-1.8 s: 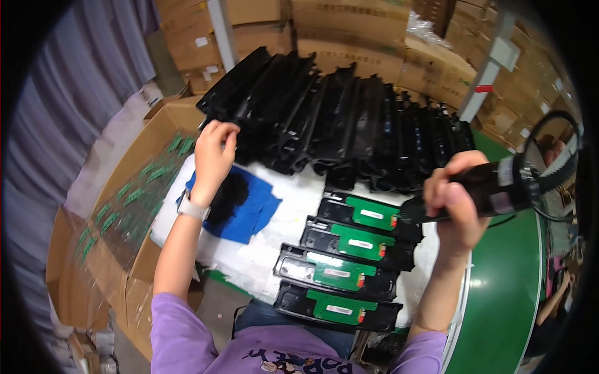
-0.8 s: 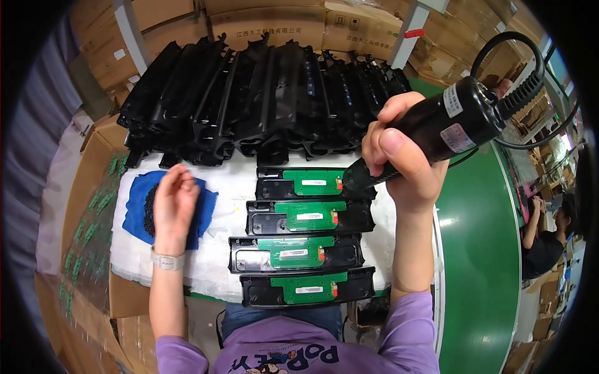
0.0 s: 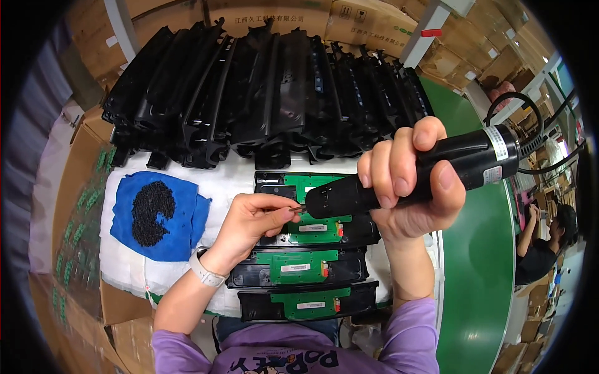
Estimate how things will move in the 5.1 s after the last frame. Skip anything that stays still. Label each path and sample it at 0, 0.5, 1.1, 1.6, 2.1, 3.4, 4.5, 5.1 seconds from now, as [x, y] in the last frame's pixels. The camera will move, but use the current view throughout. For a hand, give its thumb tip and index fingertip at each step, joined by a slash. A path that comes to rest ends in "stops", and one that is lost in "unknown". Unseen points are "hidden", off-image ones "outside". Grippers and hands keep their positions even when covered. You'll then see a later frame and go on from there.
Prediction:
black electric screwdriver: [421, 171] [418, 175] [407, 163] [402, 128] [394, 128] [419, 173] [372, 160] [414, 174]
left hand: [290, 212]/[298, 205] [290, 213]/[298, 204] [296, 221]/[301, 211] [282, 205]/[282, 202] [275, 201]/[279, 193] [293, 217]/[299, 209] [271, 194]/[277, 195] [288, 204]/[289, 206]
right hand: [452, 172]/[425, 136] [447, 174]/[418, 141] [432, 135]/[407, 121] [380, 117]/[381, 124] [373, 120]/[376, 128] [438, 153]/[414, 137] [337, 167]/[343, 157] [396, 173]/[381, 153]

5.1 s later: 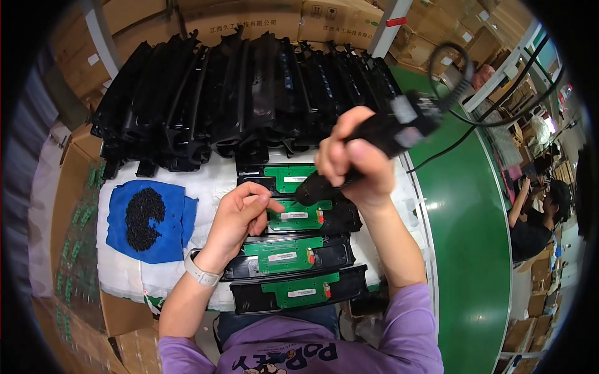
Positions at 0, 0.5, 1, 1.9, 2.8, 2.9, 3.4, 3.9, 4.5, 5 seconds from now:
black electric screwdriver: [374, 146] [376, 155] [364, 146] [304, 143] [363, 148] [364, 147] [358, 149] [321, 155] [304, 163] [371, 151]
left hand: [267, 195]/[269, 196] [276, 207]/[275, 207] [265, 196]/[268, 194] [240, 180]/[250, 185] [271, 200]/[269, 200] [271, 201]/[269, 200] [271, 202]/[273, 202] [246, 188]/[245, 179] [246, 181]/[256, 182] [269, 197]/[268, 196]
right hand: [356, 146]/[341, 132] [396, 142]/[368, 125] [363, 123]/[344, 117] [271, 152]/[279, 149] [386, 122]/[359, 114] [383, 122]/[362, 112] [374, 115]/[354, 109] [285, 166]/[290, 151] [267, 178]/[277, 165] [392, 131]/[367, 119]

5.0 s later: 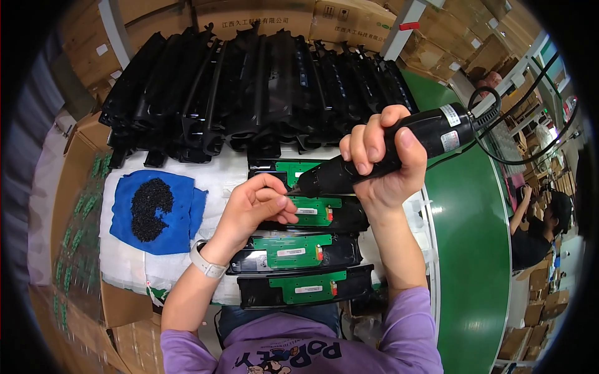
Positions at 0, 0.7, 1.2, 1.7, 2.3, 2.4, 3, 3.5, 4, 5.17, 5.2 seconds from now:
black electric screwdriver: [388, 150] [392, 156] [381, 157] [327, 170] [313, 170] [335, 166] [395, 169] [382, 162] [374, 162] [360, 156] [360, 158]
left hand: [282, 192]/[281, 191] [279, 191]/[282, 196] [275, 187]/[281, 198] [154, 213]/[143, 210] [163, 194]/[164, 197] [187, 190]/[191, 194] [272, 202]/[277, 207] [275, 211]/[278, 215] [275, 218]/[277, 218] [268, 214]/[263, 213] [267, 214]/[263, 213]
right hand: [409, 132]/[386, 119] [411, 144]/[386, 126] [398, 137]/[377, 123] [285, 188]/[292, 172] [278, 192]/[284, 176] [299, 183]/[302, 164] [411, 158]/[386, 137] [393, 152]/[369, 135] [381, 142]/[361, 132] [325, 162]/[333, 157] [324, 163]/[333, 158]

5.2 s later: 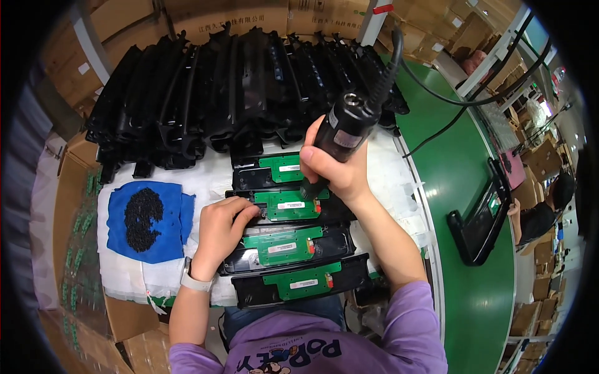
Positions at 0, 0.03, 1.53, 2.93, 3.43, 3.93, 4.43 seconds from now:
black electric screwdriver: [337, 142] [338, 144] [344, 158] [371, 174] [364, 185] [380, 135] [369, 136]
left hand: [255, 211]/[251, 211] [255, 211]/[251, 211] [157, 210]/[144, 204] [268, 226]/[269, 225] [270, 232]/[267, 224] [147, 221]/[135, 214] [138, 210]/[135, 209]
right hand: [302, 152]/[310, 147] [301, 153]/[310, 148] [317, 164]/[317, 151] [401, 152]/[374, 139] [389, 169]/[361, 154] [360, 128]/[357, 121] [342, 136]/[344, 132]

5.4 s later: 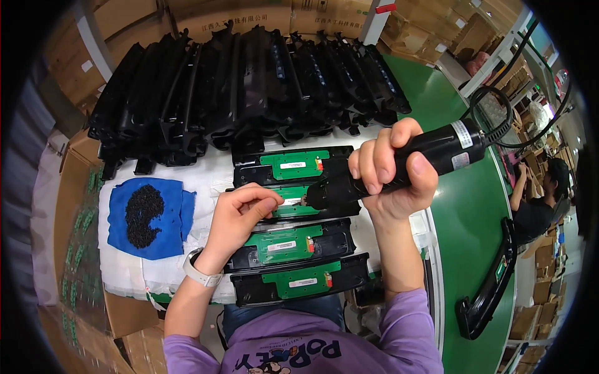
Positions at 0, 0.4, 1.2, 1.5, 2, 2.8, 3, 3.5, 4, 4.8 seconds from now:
black electric screwdriver: [401, 166] [383, 169] [372, 147] [361, 148] [343, 158] [363, 163] [353, 158] [264, 134] [235, 132] [320, 156]
left hand: [276, 202]/[279, 203] [278, 214]/[280, 210] [266, 206]/[267, 204] [249, 195]/[251, 192] [255, 200]/[255, 202] [274, 216]/[275, 211] [272, 217]/[271, 209] [231, 199]/[232, 190] [236, 194]/[240, 193] [252, 206]/[255, 200]
right hand: [422, 159]/[396, 140] [420, 161]/[392, 142] [366, 140]/[353, 132] [334, 154]/[333, 143] [306, 173]/[315, 161] [398, 146]/[375, 134] [384, 129]/[365, 123] [248, 142]/[253, 129] [221, 152]/[231, 146] [372, 130]/[339, 115]

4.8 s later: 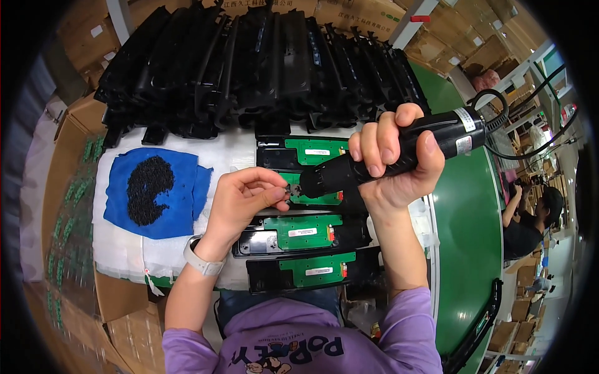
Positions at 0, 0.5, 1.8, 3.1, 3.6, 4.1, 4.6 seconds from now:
black electric screwdriver: [398, 151] [385, 159] [427, 162] [419, 200] [419, 200] [406, 177] [405, 180]
black plastic panel with green circuit board: [314, 192] [314, 192] [314, 192] [305, 153] [312, 151] stops
black plastic panel with green circuit board: [302, 233] [302, 233] [302, 233] [302, 233] [295, 227] [300, 187] [301, 184]
black plastic panel with green circuit board: [315, 270] [315, 270] [315, 270] [315, 270] [312, 267] [314, 223] [315, 220]
left hand: [281, 190]/[284, 184] [283, 189]/[281, 183] [275, 201]/[269, 196] [248, 147]/[241, 147] [306, 300]/[317, 252] [318, 251]/[323, 204] [139, 167]/[131, 164]
right hand: [432, 136]/[405, 116] [382, 157]/[358, 141] [434, 159]/[413, 135] [362, 150]/[368, 138] [364, 144]/[372, 133] [397, 168]/[407, 155] [396, 186]/[410, 175]

